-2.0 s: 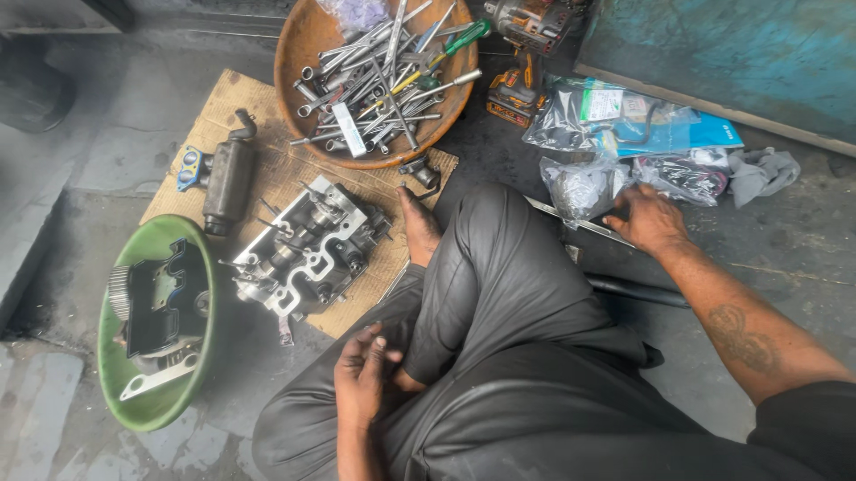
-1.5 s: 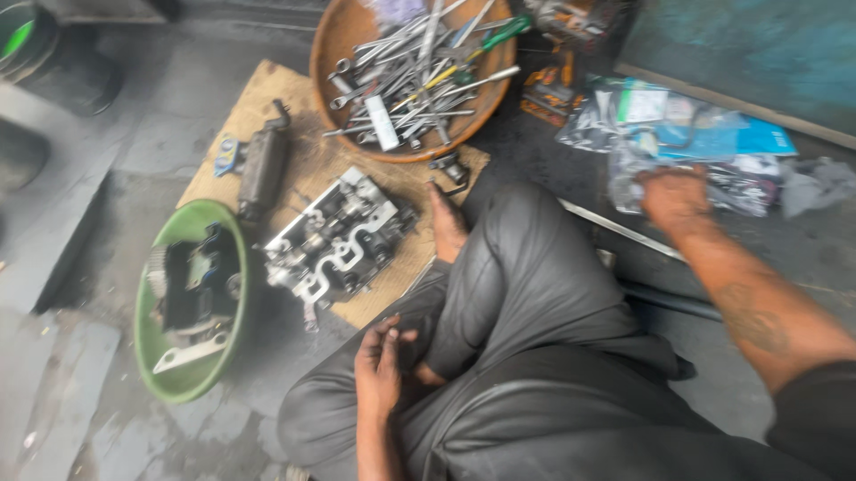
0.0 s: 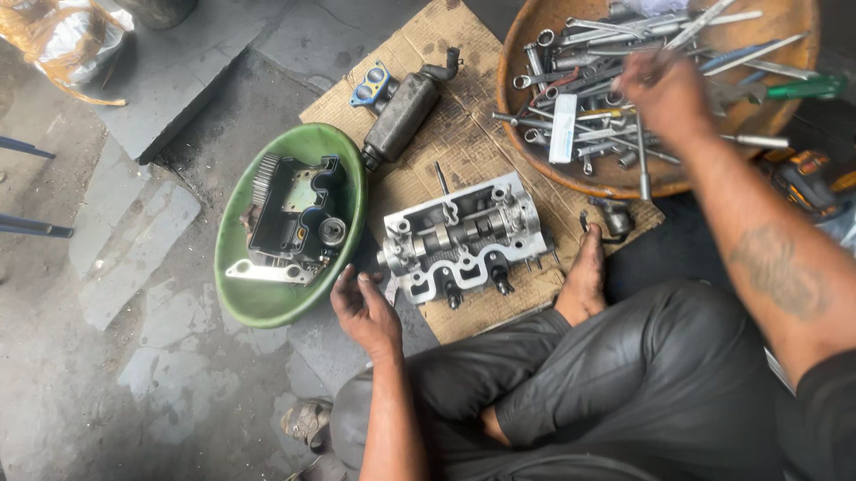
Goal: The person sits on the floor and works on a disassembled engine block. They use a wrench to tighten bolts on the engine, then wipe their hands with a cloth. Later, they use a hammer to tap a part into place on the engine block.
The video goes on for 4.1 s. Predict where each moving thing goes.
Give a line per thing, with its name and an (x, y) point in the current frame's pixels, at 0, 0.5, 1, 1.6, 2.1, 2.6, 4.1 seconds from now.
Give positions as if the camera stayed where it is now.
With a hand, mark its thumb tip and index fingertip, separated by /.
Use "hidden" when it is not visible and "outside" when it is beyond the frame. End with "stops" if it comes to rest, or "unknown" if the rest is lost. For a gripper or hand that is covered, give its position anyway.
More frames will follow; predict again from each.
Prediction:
lavender cloth: hidden hidden (721, 107) outside outside outside (427, 461)
small clear plastic bag: hidden hidden (816, 112) outside (482, 428) outside (288, 420)
left hand: (363, 279)/(350, 270) (356, 274)/(341, 269) (427, 312)/(412, 292) (537, 447)/(523, 403) (448, 418)/(441, 409) outside (367, 470)/(404, 422)
right hand: (617, 85)/(632, 70) (606, 141)/(614, 126) (707, 313)/(688, 298) outside (779, 478)/(771, 461) (773, 422)/(738, 414) outside

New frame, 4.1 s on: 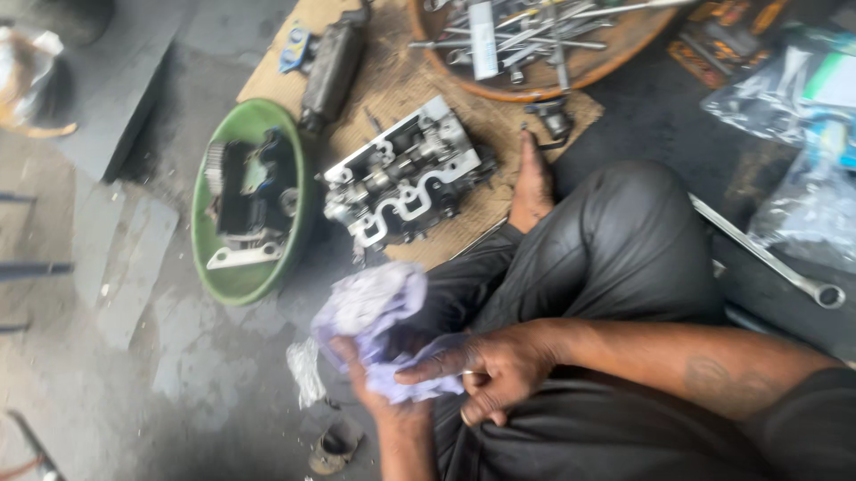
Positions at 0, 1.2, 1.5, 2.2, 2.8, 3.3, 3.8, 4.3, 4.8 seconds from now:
lavender cloth: (381, 327) (444, 405) (452, 396) (440, 369) (459, 325) (487, 308) (477, 325) (464, 346) (468, 333)
left hand: (336, 349)/(367, 313) (426, 369)/(411, 364) (453, 427)/(422, 420) (437, 411)/(408, 372) (462, 381)/(442, 352) (450, 374)/(438, 349) (453, 409)/(437, 362) (422, 379)/(441, 382) (450, 404)/(438, 388)
right hand: (476, 415)/(412, 369) (507, 212)/(509, 212) (510, 224)/(514, 214) (456, 335)/(432, 325) (436, 326)/(431, 313) (467, 265)/(454, 277) (449, 305)/(444, 312) (447, 392)/(443, 356) (441, 367)/(443, 372)

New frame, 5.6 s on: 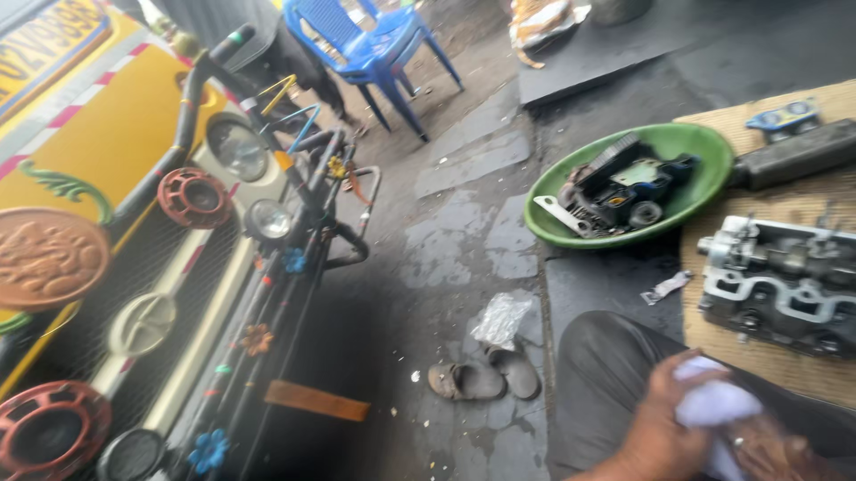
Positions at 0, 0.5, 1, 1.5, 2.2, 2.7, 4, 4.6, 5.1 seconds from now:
metal engine cylinder head: (782, 283) (782, 283) (782, 283) (830, 264) outside (829, 235) (839, 250) stops
lavender cloth: (712, 408) (622, 451) (677, 459) stops
left hand: (716, 426)/(718, 375) (630, 468)/(631, 416) outside outside/(850, 222) (680, 185)/(722, 219) (674, 215)/(684, 234) (667, 250)/(660, 249) (661, 250)/(650, 250) (665, 224)/(652, 225)
right hand: (758, 453)/(765, 441) (828, 462)/(806, 403) outside (855, 366)/(853, 387) outside outside outside outside outside

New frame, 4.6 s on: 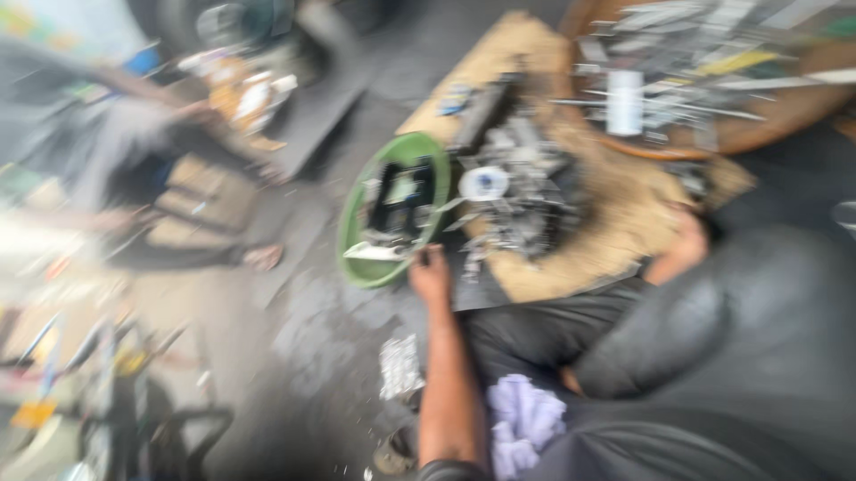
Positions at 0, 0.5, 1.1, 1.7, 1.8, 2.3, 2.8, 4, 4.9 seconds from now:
metal engine cylinder head: (522, 187) (522, 187) (522, 187) (527, 180) (530, 176) (521, 175) (525, 178) (497, 178) (496, 181)
long silver ring wrench: (821, 291) (734, 249) (643, 248) (648, 216) (640, 214) (612, 197) (641, 190) (647, 157) (647, 157)
left hand: (434, 243)/(431, 245) (409, 236)/(408, 236) (432, 233)/(412, 227) (460, 207)/(455, 198) (462, 202)/(461, 197) (466, 219)/(462, 211) (477, 226)/(465, 214) (470, 225)/(452, 213) (459, 224)/(449, 211)
right hand: (781, 273)/(787, 275) (733, 283)/(742, 262) (612, 265)/(617, 239) (607, 228)/(615, 207) (606, 225)/(614, 205) (586, 211)/(604, 199) (597, 156)/(616, 153) outside outside

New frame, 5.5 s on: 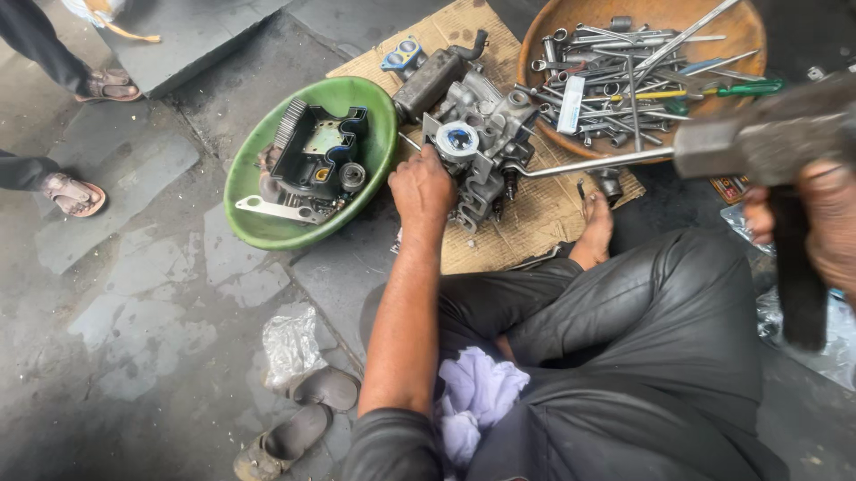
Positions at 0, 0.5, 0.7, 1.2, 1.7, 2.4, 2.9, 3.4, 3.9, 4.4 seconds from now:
metal engine cylinder head: (479, 144) (477, 147) (472, 133) (478, 134) (479, 124) (472, 128) (476, 126) (470, 130) (476, 133) (476, 139)
long silver ring wrench: (629, 158) (629, 158) (629, 158) (629, 158) (629, 158) (629, 158) (629, 158) (629, 158) (629, 158) (626, 180)
heavy hammer with black handle: (789, 180) (631, 192) (632, 206) (754, 175) (620, 190) (702, 241) (786, 295) (753, 348) hidden hidden
left hand: (431, 168)/(429, 163) (433, 165)/(431, 164) (427, 162)/(426, 161) (430, 169)/(427, 161) (434, 159)/(430, 150) (438, 164)/(428, 150) (453, 171)/(431, 147) (446, 172)/(427, 145) (440, 173)/(427, 149) (436, 174)/(429, 147)
right hand: (774, 182)/(740, 180) (602, 195)/(653, 156) (602, 215)/(620, 216) (624, 164)/(642, 139) (592, 199)/(619, 171) (676, 260)/(679, 248) (753, 326)/(778, 308) (751, 386)/(759, 347) (641, 203)/(647, 170) (588, 202)/(588, 184)

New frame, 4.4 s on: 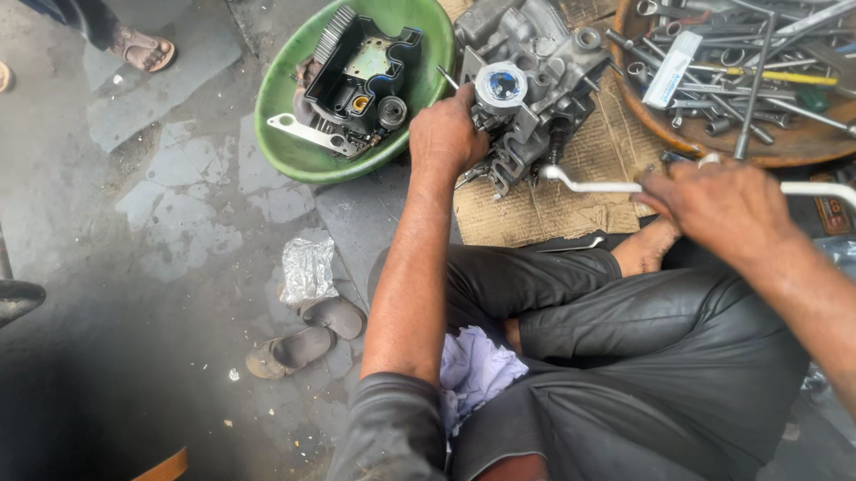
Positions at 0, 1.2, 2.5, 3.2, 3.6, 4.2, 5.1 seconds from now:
long silver ring wrench: (702, 188) (675, 175) (659, 178) stops
heavy hammer with black handle: hidden hidden hidden outside outside (724, 209) (708, 297)
left hand: (473, 131)/(472, 96) (475, 134)/(475, 91) (472, 113)/(464, 88) (478, 118)/(475, 101) (483, 129)/(480, 113) (484, 141)/(478, 113) (479, 139)/(471, 100)
right hand: (643, 204)/(652, 181) (608, 180)/(620, 168) (757, 431)/(761, 420) (852, 315)/(822, 312) (708, 187)/(744, 189) (695, 180)/(697, 190) (673, 277)/(682, 291)

